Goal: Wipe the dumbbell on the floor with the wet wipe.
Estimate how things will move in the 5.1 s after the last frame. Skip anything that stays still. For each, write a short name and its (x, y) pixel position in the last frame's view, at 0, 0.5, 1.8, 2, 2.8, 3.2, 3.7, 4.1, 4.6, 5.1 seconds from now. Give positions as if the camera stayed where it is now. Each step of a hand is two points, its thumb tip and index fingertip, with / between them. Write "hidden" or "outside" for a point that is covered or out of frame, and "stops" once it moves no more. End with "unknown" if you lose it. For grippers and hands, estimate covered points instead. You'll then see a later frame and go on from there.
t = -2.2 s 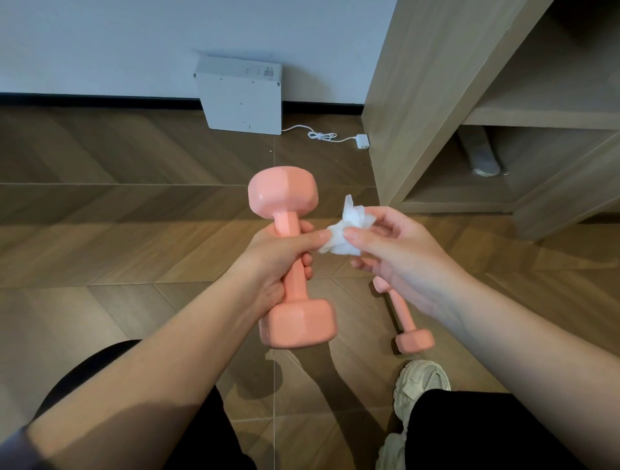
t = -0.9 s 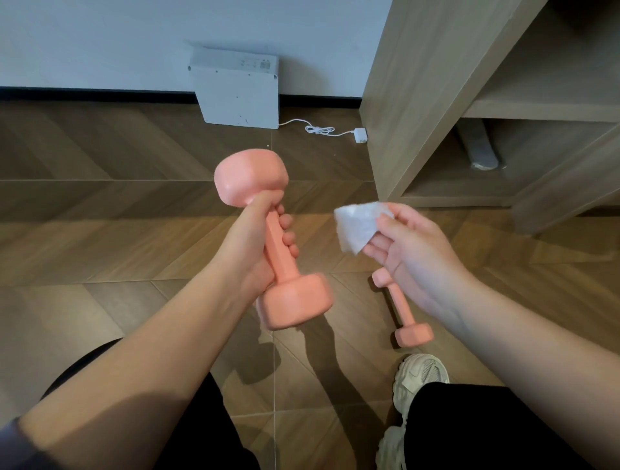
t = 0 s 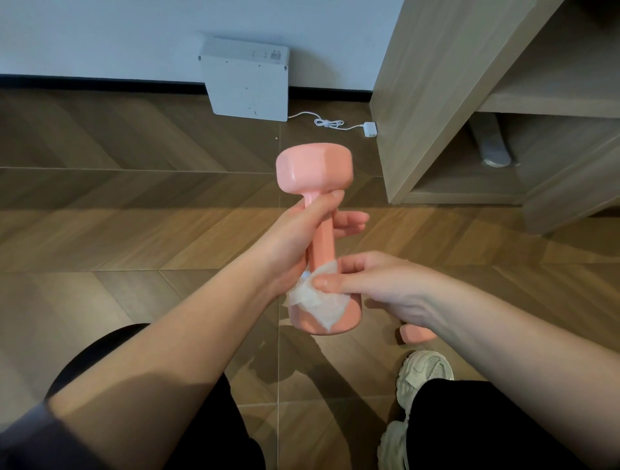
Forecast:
pink dumbbell: (321, 240) (310, 234) (305, 225) (305, 227) (297, 225) (294, 217) (300, 222) (294, 221) (287, 222) (293, 219)
white wet wipe: (320, 296) (331, 287) (342, 290) (337, 291) (315, 293) (328, 282) (320, 284) (320, 279) (312, 285) (309, 279)
left hand: (342, 195)/(347, 203) (330, 189)/(322, 206) (319, 172)/(312, 191) (328, 170)/(311, 195) (316, 178)/(304, 196) (309, 170)/(293, 191) (322, 162)/(315, 198) (312, 180)/(296, 197) (304, 178)/(290, 195) (318, 181)/(301, 201)
right hand: (308, 283)/(310, 283) (327, 276)/(325, 283) (322, 310)/(332, 266) (323, 313)/(333, 270) (316, 315)/(325, 268) (311, 317)/(327, 257) (327, 297)/(336, 260) (317, 309)/(332, 268) (323, 318)/(320, 254) (316, 320)/(318, 265)

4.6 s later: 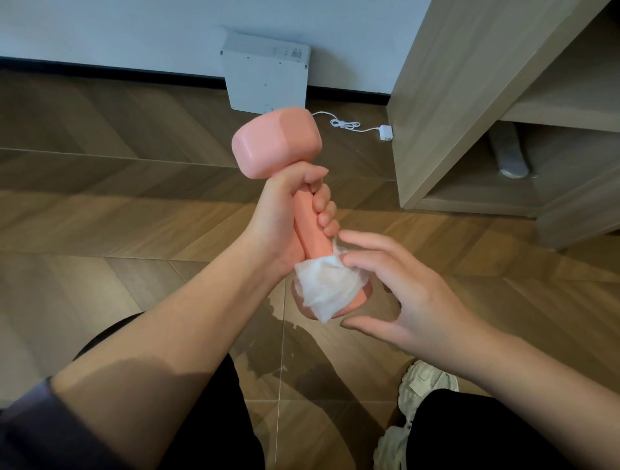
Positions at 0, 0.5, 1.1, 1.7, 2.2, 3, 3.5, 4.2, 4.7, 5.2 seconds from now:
pink dumbbell: (306, 219) (314, 217) (323, 222) (321, 227) (311, 229) (319, 234) (308, 230) (327, 235) (333, 237) (341, 237)
white wet wipe: (329, 284) (326, 278) (358, 256) (355, 257) (341, 251) (349, 253) (327, 261) (353, 268) (345, 270) (339, 269)
left hand: (326, 176)/(312, 193) (341, 180)/(323, 199) (347, 183)/(325, 194) (349, 185)/(332, 198) (336, 169)/(316, 189) (344, 181)/(306, 190) (331, 176)/(317, 186) (359, 189)/(348, 195) (367, 190)/(358, 194) (370, 197)/(365, 201)
right hand: (338, 318)/(339, 254) (331, 320)/(336, 264) (326, 343)/(350, 273) (323, 332)/(341, 281) (332, 321)/(350, 277) (331, 338)/(341, 286) (344, 323)/(333, 273) (333, 274)/(345, 259) (328, 277)/(331, 273) (319, 265)/(326, 267)

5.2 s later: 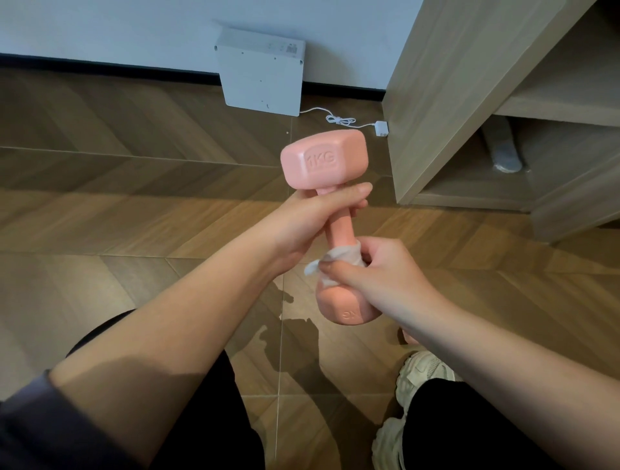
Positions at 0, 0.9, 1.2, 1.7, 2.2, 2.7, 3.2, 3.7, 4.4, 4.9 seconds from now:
pink dumbbell: (339, 231) (405, 175) (404, 193) (398, 190) (406, 209) (416, 197) (417, 196) (420, 198) (430, 193) (418, 174)
white wet wipe: (338, 263) (386, 175) (408, 163) (399, 165) (408, 179) (417, 173) (427, 165) (435, 177) (439, 168) (394, 185)
left hand: (368, 191)/(363, 195) (361, 203)/(373, 213) (362, 217)/(369, 229) (365, 212)/(368, 228) (366, 227)/(371, 238) (370, 207)/(389, 238) (373, 212)/(375, 227) (362, 194)/(365, 215) (368, 207)/(382, 222) (348, 187)/(400, 248)
right hand: (318, 258)/(325, 261) (379, 166)/(376, 170) (416, 148)/(408, 151) (419, 156)/(387, 164) (418, 164)/(395, 165) (406, 170)/(383, 168) (432, 146)/(418, 144) (439, 153)/(426, 160) (436, 155)/(429, 152) (366, 189)/(357, 204)

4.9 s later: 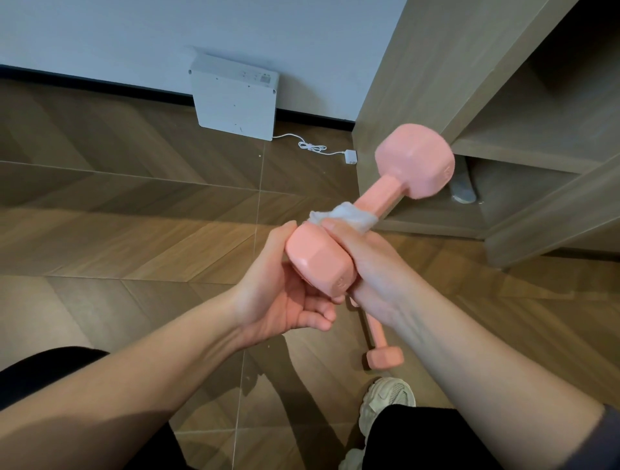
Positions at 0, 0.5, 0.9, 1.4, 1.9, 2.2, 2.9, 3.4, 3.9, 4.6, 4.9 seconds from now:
pink dumbbell: (368, 208) (378, 220) (383, 232) (393, 220) (378, 215) (374, 208) (365, 229) (365, 212) (374, 212) (382, 207) (368, 214)
white wet wipe: (347, 217) (392, 200) (398, 216) (398, 210) (360, 227) (349, 226) (386, 209) (374, 196) (385, 192) (407, 187) (384, 193)
left hand: (303, 218)/(352, 278) (338, 285)/(310, 219) (321, 232)/(328, 249) (347, 263)/(333, 224) (321, 221)/(358, 246) (311, 212)/(343, 239) (317, 236)/(320, 241) (322, 231)/(324, 239) (304, 213)/(355, 249) (340, 251)/(316, 199) (317, 235)/(320, 240)
right hand: (321, 220)/(312, 234) (393, 167)/(388, 178) (391, 177)/(394, 192) (361, 195)/(354, 203) (332, 221)/(314, 226) (343, 229)/(318, 217) (389, 197)/(379, 211) (365, 202)/(352, 214) (388, 191)/(382, 197) (421, 174)/(414, 204) (388, 186)/(370, 200)

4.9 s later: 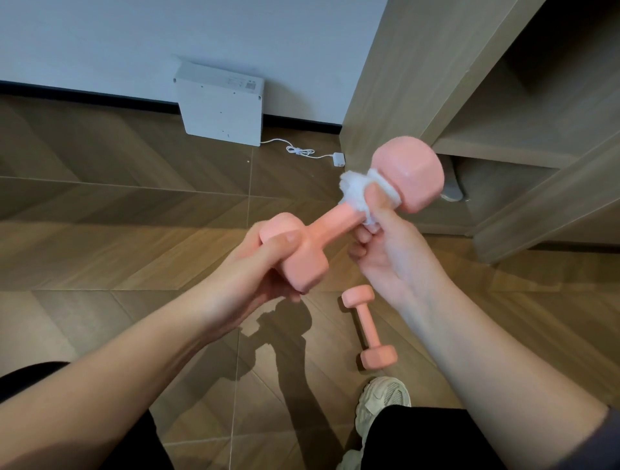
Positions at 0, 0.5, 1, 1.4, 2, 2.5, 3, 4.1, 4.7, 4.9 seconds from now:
pink dumbbell: (349, 214) (356, 213) (361, 205) (364, 214) (359, 212) (357, 204) (339, 210) (345, 210) (338, 202) (340, 202)
white wet wipe: (364, 194) (330, 226) (324, 222) (331, 221) (360, 199) (382, 180) (354, 180) (383, 226) (386, 238) (385, 236)
left hand: (299, 237)/(304, 242) (291, 220)/(313, 239) (287, 206)/(339, 244) (325, 272)/(299, 196) (301, 241)/(313, 212) (313, 265)/(296, 203) (283, 222)/(323, 265) (335, 229)/(321, 223) (351, 219)/(331, 208) (355, 220)/(333, 205)
right hand: (367, 187)/(351, 201) (319, 236)/(313, 248) (319, 233)/(313, 229) (324, 226)/(317, 232) (364, 188)/(356, 199) (388, 171)/(378, 183) (350, 186)/(344, 187) (377, 227)/(380, 230) (389, 241)/(396, 243) (389, 238)/(396, 240)

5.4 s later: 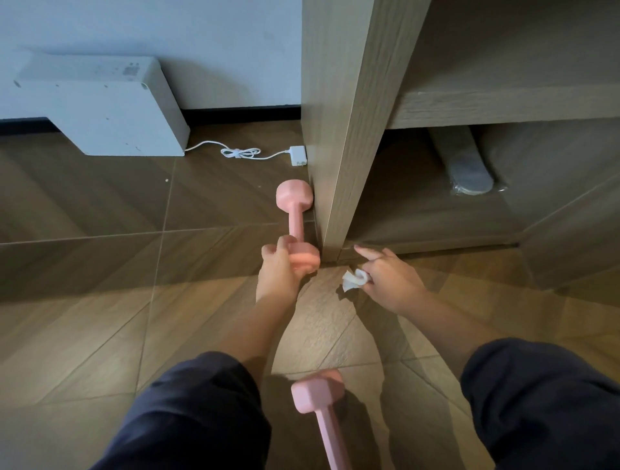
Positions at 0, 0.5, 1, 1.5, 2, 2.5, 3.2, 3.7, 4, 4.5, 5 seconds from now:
pink dumbbell: (332, 436) (332, 436) (332, 436) (332, 436) (332, 436) (338, 448) outside outside hidden hidden hidden
white wet wipe: (355, 280) (351, 281) (350, 279) (349, 277) (352, 313) (336, 360) (10, 350) hidden hidden hidden hidden
left hand: (308, 266)/(293, 237) (295, 255)/(297, 227) (298, 255)/(296, 227) (291, 255)/(299, 227) (277, 317)/(273, 304) (341, 423)/(341, 418) outside outside unknown
right hand: (360, 280)/(364, 288) (356, 279)/(355, 278) (355, 279)/(354, 277) (354, 278)/(354, 276) (355, 317)/(359, 316) (337, 369)/(335, 375) (43, 376)/outside unknown

